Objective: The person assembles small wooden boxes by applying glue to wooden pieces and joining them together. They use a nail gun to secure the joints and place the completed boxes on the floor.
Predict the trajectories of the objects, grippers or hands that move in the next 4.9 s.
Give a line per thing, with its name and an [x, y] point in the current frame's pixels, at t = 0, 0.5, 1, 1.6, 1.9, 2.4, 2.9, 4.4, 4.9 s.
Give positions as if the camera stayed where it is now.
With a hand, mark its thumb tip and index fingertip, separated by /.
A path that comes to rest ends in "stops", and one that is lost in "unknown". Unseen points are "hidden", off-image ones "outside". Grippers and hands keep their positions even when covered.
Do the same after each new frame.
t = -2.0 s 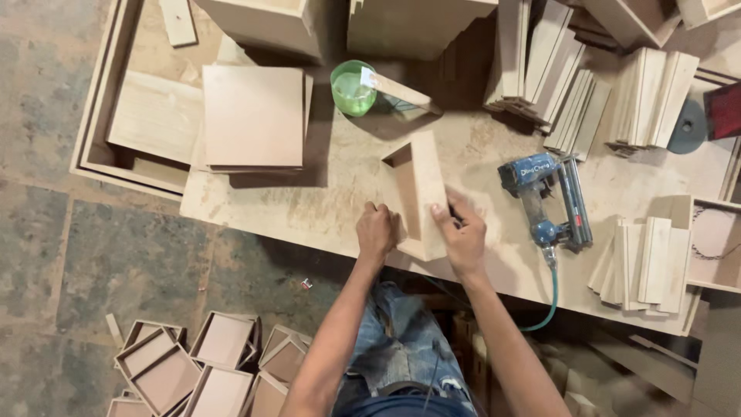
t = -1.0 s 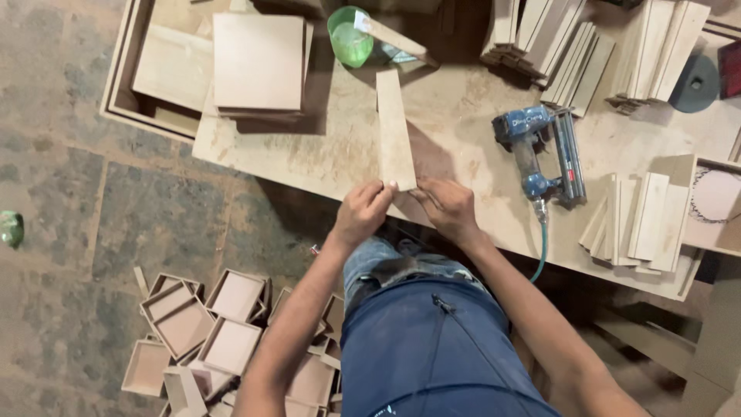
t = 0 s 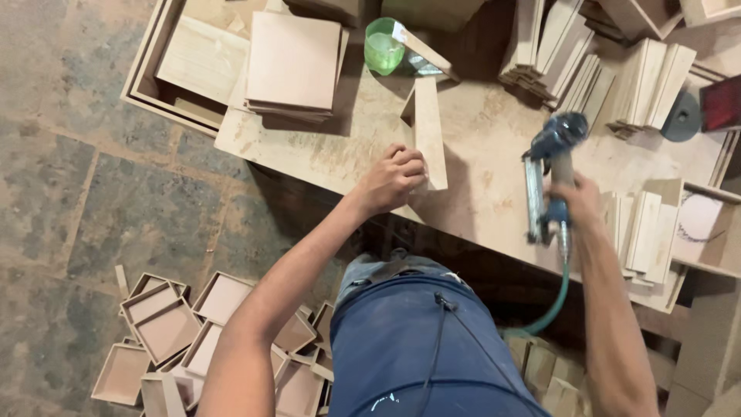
shallow square wooden box: [427, 133] [424, 132] [423, 132] [424, 133] [425, 133] [425, 132] [426, 129] [437, 148] [438, 146]
blue pneumatic nail gun: [553, 171] [480, 216] [472, 212] [477, 211] [478, 209] [482, 209] [511, 198] [540, 192] [540, 192]
left hand: [413, 184]/[421, 182] [409, 185]/[422, 179] [414, 182]/[419, 183] [409, 183]/[420, 181] [409, 182]/[420, 181] [408, 180]/[418, 179] [428, 172]/[425, 163] [421, 166]/[432, 137] [464, 202]/[463, 190]
right hand: [544, 184]/[548, 173] [484, 254]/[480, 239] [477, 246]/[478, 236] [481, 247]/[480, 232] [484, 246]/[476, 222] [489, 245]/[482, 225] [499, 223]/[519, 193] [470, 198]/[472, 182] [476, 197]/[474, 184]

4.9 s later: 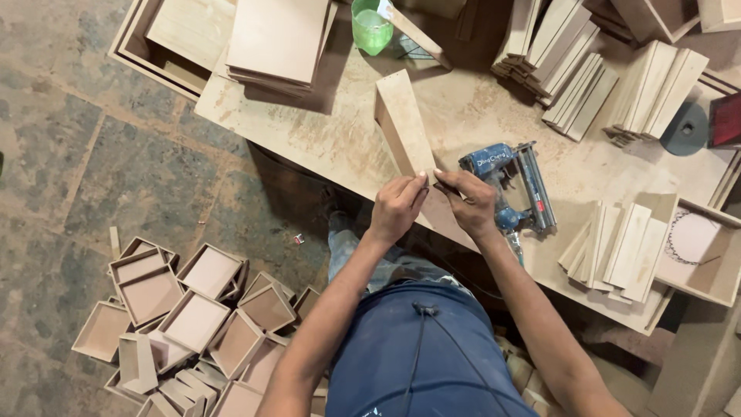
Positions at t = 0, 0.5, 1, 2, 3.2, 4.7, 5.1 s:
blue pneumatic nail gun: [509, 188] [509, 188] [509, 188] [509, 188] [484, 209] [489, 205] [504, 198]
left hand: [426, 189]/[425, 175] [428, 188]/[427, 177] [422, 189]/[426, 177] [414, 183]/[421, 177] [412, 174]/[420, 167] [412, 172]/[421, 166] [429, 163]/[420, 156]
right hand: [441, 185]/[438, 171] [444, 186]/[440, 172] [442, 188]/[443, 170] [427, 191]/[447, 176] [484, 239]/[495, 237] [489, 234]/[504, 232] [494, 221]/[510, 210]

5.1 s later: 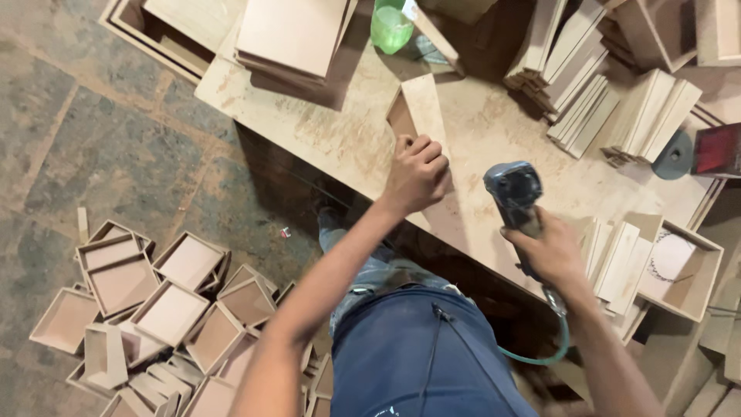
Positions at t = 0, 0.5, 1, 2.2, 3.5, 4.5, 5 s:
shallow square wooden box: [423, 125] [425, 123] [434, 164] [411, 142] [416, 150] stops
blue pneumatic nail gun: [519, 212] [519, 192] [525, 195] [524, 196] [524, 196] [524, 196] [518, 194]
left hand: [448, 172]/[441, 164] [442, 144]/[408, 95] [423, 149]/[435, 134] [403, 189]/[401, 175] [416, 211]/[422, 197] [400, 206]/[416, 199] [403, 201]/[417, 191]
right hand: [507, 234]/[520, 223] [488, 196]/[520, 166] [488, 186]/[503, 166] [418, 181]/[429, 167] [437, 217]/[436, 205] [417, 222]/[435, 209] [487, 188]/[529, 156]

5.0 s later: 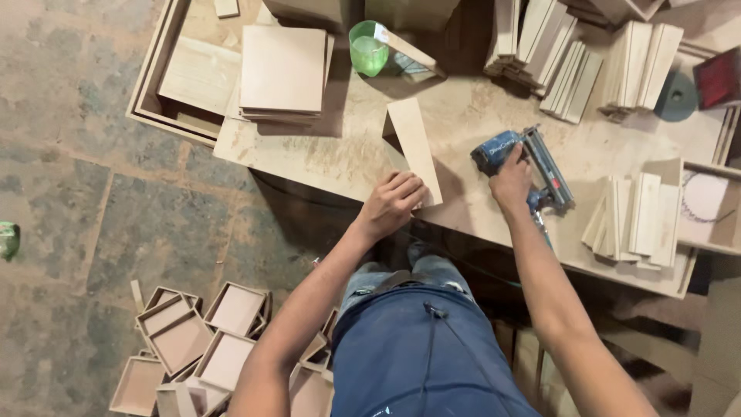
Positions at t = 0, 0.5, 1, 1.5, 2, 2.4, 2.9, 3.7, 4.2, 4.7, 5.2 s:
blue pneumatic nail gun: [522, 170] [523, 172] [505, 219] [478, 223] [479, 218] [477, 219] [474, 213] [484, 214] [511, 181] [497, 186] [497, 186]
left hand: [413, 201]/[424, 189] [410, 198]/[423, 189] [405, 193]/[421, 183] [407, 189]/[420, 183] [408, 190]/[420, 183] [408, 190]/[420, 183] [409, 190]/[420, 182] [410, 188]/[420, 181] [419, 182]/[416, 176] [424, 200]/[423, 186] [420, 204]/[418, 190]
right hand: [492, 172]/[524, 133] [495, 158]/[528, 139] [505, 246]/[507, 229] [481, 249]/[484, 233] [485, 245]/[484, 234] [485, 245]/[486, 234] [486, 240]/[486, 226] [498, 241]/[500, 231] [500, 201]/[522, 185] [471, 193]/[502, 161] [473, 190]/[504, 160]

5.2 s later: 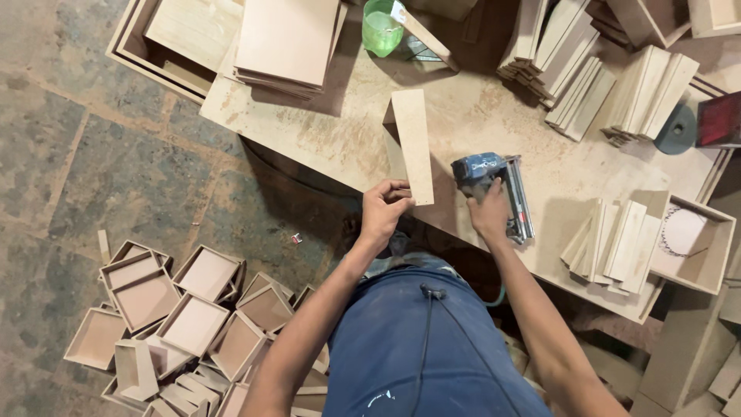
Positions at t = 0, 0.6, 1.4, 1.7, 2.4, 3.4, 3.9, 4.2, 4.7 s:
shallow square wooden box: [410, 147] [411, 147] [414, 145] [414, 145] [411, 147] [416, 135] [401, 149] [418, 134] [426, 122]
blue pneumatic nail gun: [492, 195] [485, 228] [457, 215] [456, 214] [488, 190] [526, 191] stops
left hand: [412, 201]/[412, 186] [414, 188]/[412, 190] [416, 189]/[412, 187] [415, 189]/[413, 186] [412, 187]/[412, 192] [430, 164]/[403, 139] [391, 136]/[401, 125] [405, 123]/[429, 109] [428, 178]/[432, 168]
right hand: [466, 193]/[503, 168] [494, 258]/[496, 249] [486, 244]/[487, 234] [482, 241]/[489, 234] [487, 208]/[503, 204] [473, 120]/[467, 102] [468, 124]/[452, 109] [449, 173]/[446, 159] [452, 176]/[451, 165]

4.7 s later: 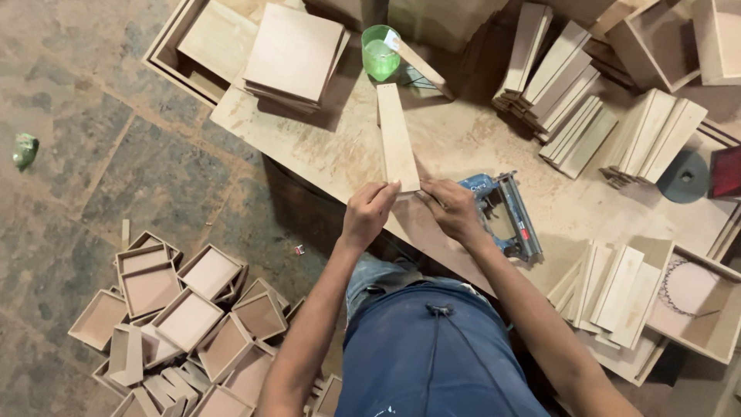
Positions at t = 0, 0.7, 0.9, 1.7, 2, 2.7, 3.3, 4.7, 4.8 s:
shallow square wooden box: [397, 139] [393, 138] [389, 139] [383, 135] [383, 135] [385, 135] [385, 135] [437, 166] [434, 164]
blue pneumatic nail gun: [500, 214] [490, 215] [487, 215] [437, 214] [439, 214] [444, 212] [461, 211] [491, 224] [491, 224]
left hand: [394, 193]/[397, 183] [394, 196]/[395, 186] [393, 195]/[395, 186] [375, 189]/[387, 178] [375, 187]/[388, 178] [378, 185]/[387, 178] [378, 186]/[386, 178] [381, 188]/[370, 136] [380, 178]/[379, 124]
right hand: [421, 195]/[422, 183] [462, 216]/[502, 191] [459, 218]/[498, 192] [438, 239]/[444, 232] [442, 238]/[452, 238] [449, 239]/[462, 235] [461, 238]/[473, 237] [500, 142]/[506, 106] [513, 138]/[512, 110]

